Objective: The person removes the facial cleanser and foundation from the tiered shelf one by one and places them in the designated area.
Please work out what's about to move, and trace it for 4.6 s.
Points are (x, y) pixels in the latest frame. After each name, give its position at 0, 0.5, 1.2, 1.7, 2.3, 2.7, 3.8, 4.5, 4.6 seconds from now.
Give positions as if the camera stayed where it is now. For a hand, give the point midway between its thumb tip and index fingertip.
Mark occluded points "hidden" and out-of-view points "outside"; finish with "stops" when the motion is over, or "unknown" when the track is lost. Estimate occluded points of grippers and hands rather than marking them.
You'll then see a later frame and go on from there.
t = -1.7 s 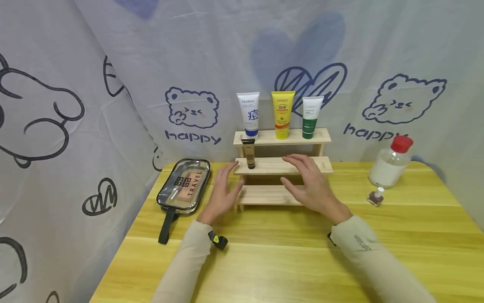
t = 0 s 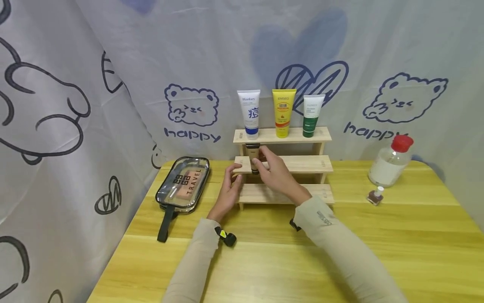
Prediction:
small beige foundation tube with black cap: (253, 158) (285, 177) (323, 193) (342, 196) (345, 207) (348, 211) stops
right hand: (251, 157) (281, 177) (317, 193) (335, 194) (337, 201) (343, 200) (330, 170) (318, 133) (317, 128)

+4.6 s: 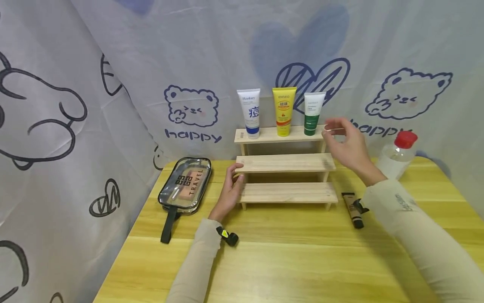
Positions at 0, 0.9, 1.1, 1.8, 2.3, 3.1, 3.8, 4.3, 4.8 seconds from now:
white and green facial cleanser tube: (312, 114) (312, 114) (312, 113) (312, 112) (318, 118) (329, 136) (333, 166) (338, 190) (336, 227)
right hand: (319, 127) (312, 113) (307, 111) (307, 109) (313, 114) (324, 131) (326, 157) (330, 181) (329, 208)

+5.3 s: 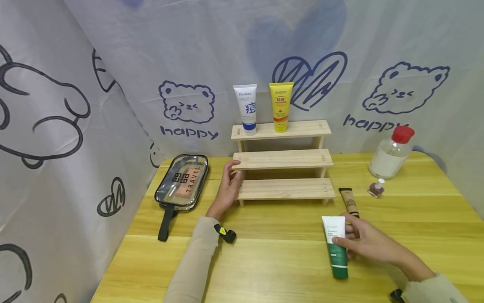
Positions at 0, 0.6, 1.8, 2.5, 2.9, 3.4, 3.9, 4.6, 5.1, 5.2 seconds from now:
white and green facial cleanser tube: (337, 247) (340, 262) stops
right hand: (325, 226) (329, 237) (321, 196) (309, 162) (301, 143) (291, 127) (287, 115) (285, 109) (281, 106) (280, 106)

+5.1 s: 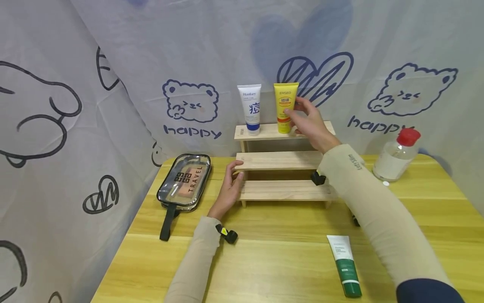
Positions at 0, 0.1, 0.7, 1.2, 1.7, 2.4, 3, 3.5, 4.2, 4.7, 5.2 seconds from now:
yellow facial cleanser tube: (285, 108) (285, 108) (285, 108) (287, 109) (291, 112) (300, 139) (310, 174) (329, 192) (362, 234) (375, 257) (374, 262)
right hand: (285, 106) (284, 107) (281, 108) (283, 108) (288, 109) (296, 132) (305, 162) (324, 179) (355, 213) (363, 234) (363, 239)

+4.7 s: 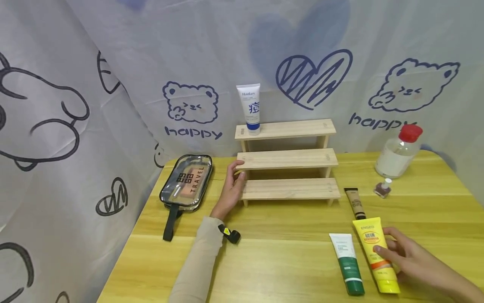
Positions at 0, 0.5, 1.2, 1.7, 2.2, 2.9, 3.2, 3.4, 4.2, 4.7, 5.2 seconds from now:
yellow facial cleanser tube: (377, 255) (376, 259) (371, 264) stops
right hand: (366, 232) (366, 237) (376, 224) (359, 184) (333, 156) (304, 130) (290, 122) (285, 121) (266, 106) (256, 99) (250, 102)

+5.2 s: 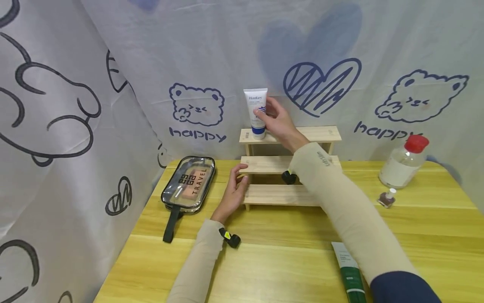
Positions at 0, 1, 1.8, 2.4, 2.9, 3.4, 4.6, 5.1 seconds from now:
white and blue facial cleanser tube: (256, 111) (263, 112) (275, 125) (298, 133) (315, 142) (330, 155) (370, 205) (391, 231)
right hand: (256, 106) (259, 113) (271, 123) (293, 130) (308, 137) (322, 148) (360, 193) (380, 214)

